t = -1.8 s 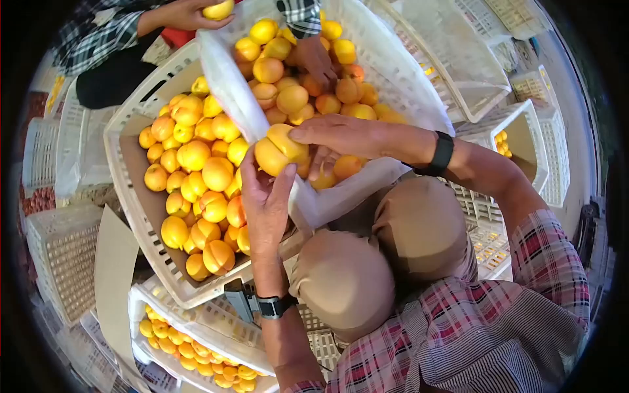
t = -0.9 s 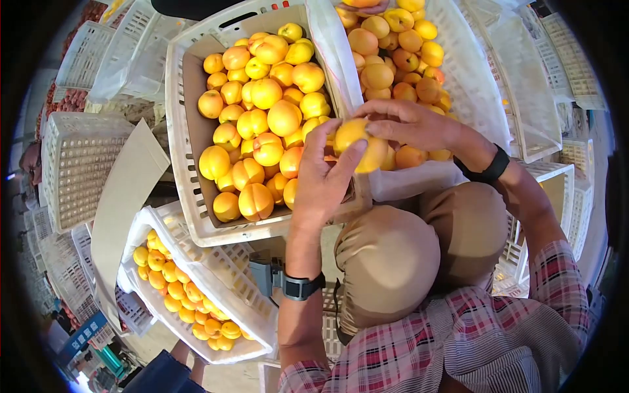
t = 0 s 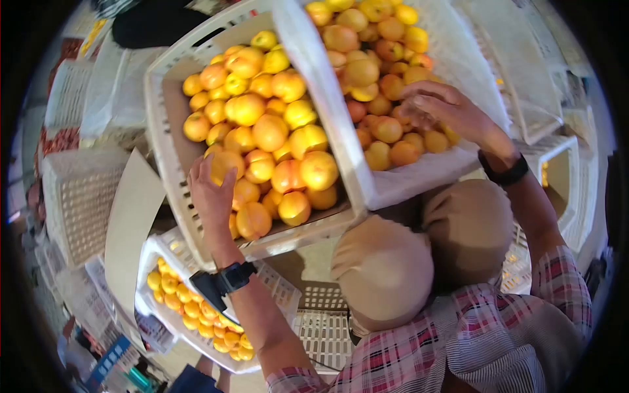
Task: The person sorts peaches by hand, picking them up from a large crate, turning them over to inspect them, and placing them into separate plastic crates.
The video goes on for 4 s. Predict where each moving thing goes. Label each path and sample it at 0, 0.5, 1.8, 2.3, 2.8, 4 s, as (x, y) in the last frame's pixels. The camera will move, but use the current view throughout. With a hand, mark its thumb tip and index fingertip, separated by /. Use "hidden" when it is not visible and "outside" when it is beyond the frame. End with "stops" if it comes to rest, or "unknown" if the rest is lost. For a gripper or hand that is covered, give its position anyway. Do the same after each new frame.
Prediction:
round golden peach: hidden (439, 108) (342, 130) (323, 141) (241, 190) (260, 186)
left hand: (231, 170)/(209, 154) (235, 161)/(212, 148) (337, 152)/(314, 120) (307, 145)/(322, 122) (260, 187)/(224, 182) (208, 204)/(203, 195)
right hand: (415, 96)/(402, 98) (448, 75)/(441, 74) (360, 157)/(332, 103) (348, 173)/(313, 115) (413, 107)/(402, 90) (420, 120)/(407, 104)

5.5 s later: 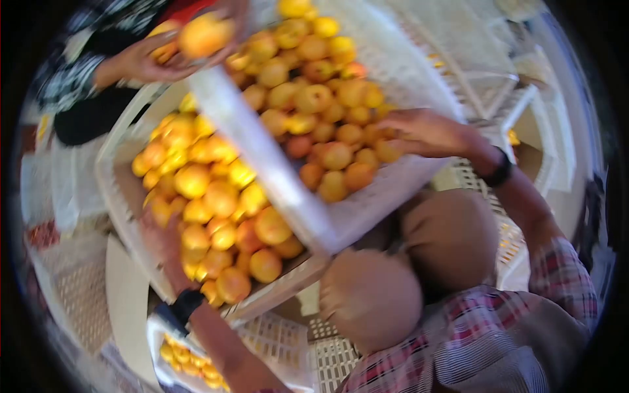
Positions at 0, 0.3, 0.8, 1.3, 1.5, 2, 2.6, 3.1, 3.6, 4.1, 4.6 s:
round golden peach: (159, 209) (157, 227) stops
large yellow creased peach: (313, 99) (313, 99) (310, 99) (290, 91) (286, 108) (256, 201) (222, 253) stops
left hand: (175, 214)/(149, 205) (162, 224)/(144, 216) (161, 225)/(144, 215) (161, 220)/(147, 211) (159, 222)/(143, 213) (253, 218)/(235, 194) (214, 266)/(205, 256) (243, 260)/(204, 242) (204, 274)/(192, 266) (240, 259)/(202, 257) (212, 270)/(198, 266)
right hand: (394, 147)/(383, 129) (390, 134)/(382, 119) (315, 117)/(306, 87) (303, 72)/(283, 86) (299, 141)/(289, 97) (260, 206)/(256, 183) (290, 174)/(279, 170) (298, 174)/(287, 169) (318, 113)/(310, 110) (365, 107)/(365, 95) (344, 171)/(329, 154)

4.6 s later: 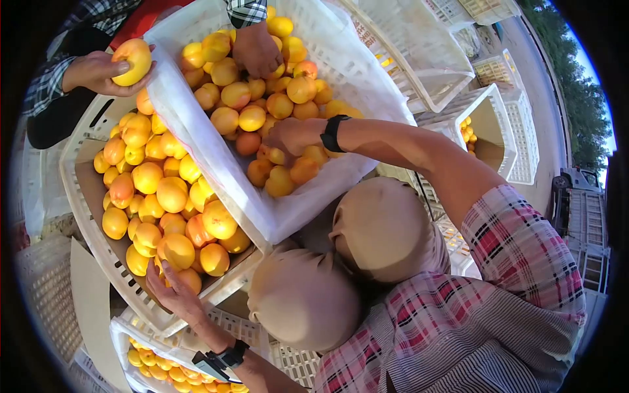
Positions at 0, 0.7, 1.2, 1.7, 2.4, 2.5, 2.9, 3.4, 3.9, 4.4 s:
red-blushed peach: (279, 152) (181, 206) (184, 235) (152, 280) stops
left hand: (163, 263)/(152, 260) (163, 236)/(180, 188) (181, 251)/(168, 229) (151, 293)/(144, 288) (153, 280)/(138, 283) (144, 310)/(135, 307) (180, 306)/(157, 298) (180, 295)/(154, 285) (168, 294)/(150, 285) (169, 276)/(156, 267)
right hand: (288, 165)/(275, 149) (198, 216)/(197, 187) (221, 232)/(196, 197) (221, 210)/(216, 192) (226, 226)/(211, 204) outside/(252, 357) unknown

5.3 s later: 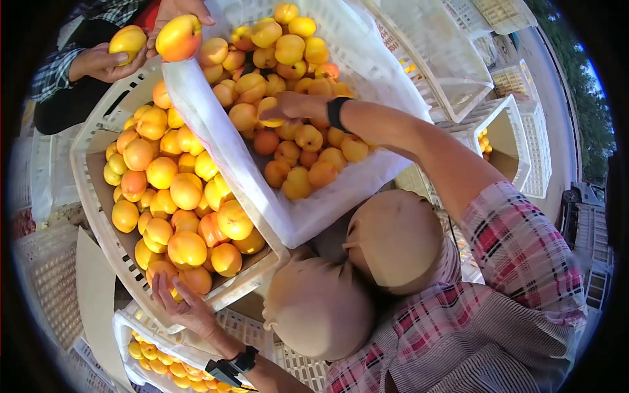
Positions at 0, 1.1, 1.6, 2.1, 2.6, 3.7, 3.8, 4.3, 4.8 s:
yellow peach with orange blush: (272, 111) (213, 194) (196, 217) stops
round yellow peach: hidden hidden hidden hidden (306, 140) (306, 140) (306, 138) (280, 128) (229, 193)
left hand: (173, 282)/(163, 275) (197, 262)/(174, 249) (180, 278)/(169, 272) (183, 274)/(175, 269) (183, 273)/(175, 268) (181, 277)/(175, 271) (181, 277)/(175, 271) (181, 275)/(173, 269) (188, 211)/(213, 178)
right hand: (270, 123)/(275, 116) (235, 218)/(204, 171) (217, 224)/(192, 201) (211, 225)/(184, 208) (272, 121)/(265, 98) (312, 139)/(296, 121) (312, 149)/(301, 132) (272, 110)/(271, 133) (253, 215)/(214, 172)

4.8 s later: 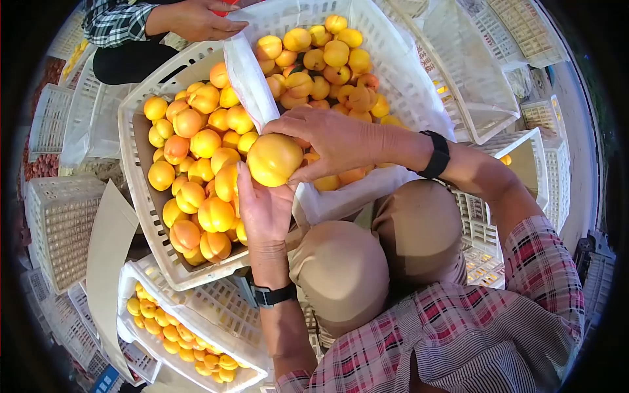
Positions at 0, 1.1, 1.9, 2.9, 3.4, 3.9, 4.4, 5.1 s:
round yellow peach: (274, 159) (242, 142) (247, 146) stops
yellow peach with red spot: hidden (317, 141) (329, 145) (300, 112) (263, 120) (204, 127) (219, 125) (232, 117)
left hand: (236, 163)/(264, 142) (241, 143)/(227, 135) (256, 147)/(243, 128) (266, 130)/(281, 135) (259, 133)/(235, 108) (194, 125)/(193, 125) (215, 124)/(200, 122) (239, 123)/(218, 106)
right hand: (294, 178)/(268, 133) (351, 148)/(340, 126) (324, 152)/(329, 146) (309, 134)/(299, 83) (281, 145)/(268, 91) (336, 119)/(326, 93) (334, 127)/(322, 105) (327, 135)/(319, 117)

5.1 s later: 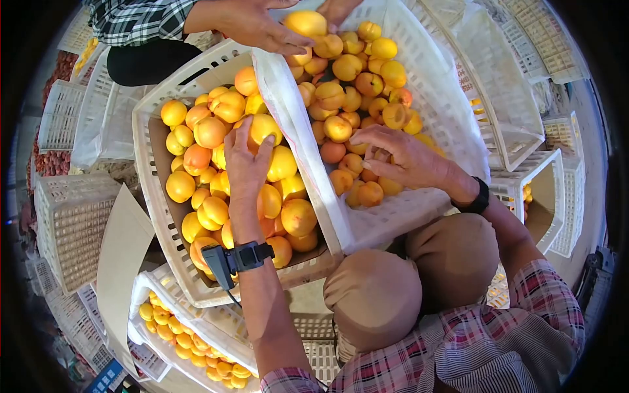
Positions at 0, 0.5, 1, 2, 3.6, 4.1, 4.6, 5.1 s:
orange-yellow creased peach: (340, 182) (340, 182) (340, 182) (347, 146) (501, 301) hidden hidden hidden
deep orange peach: (369, 194) (369, 194) (369, 194) (369, 194) (369, 194) (369, 194) (363, 195) (368, 138)
left hand: (269, 139)/(245, 118) (261, 131)/(246, 117) (263, 131)/(238, 128) (261, 142)/(249, 137) unknown
right hand: (368, 165)/(360, 145) (364, 168)/(356, 149) (351, 136)/(349, 127) (351, 166)/(338, 133) (511, 297)/(512, 299) (506, 141)/(494, 125) (375, 203)/(358, 189) (371, 100)/(350, 118)

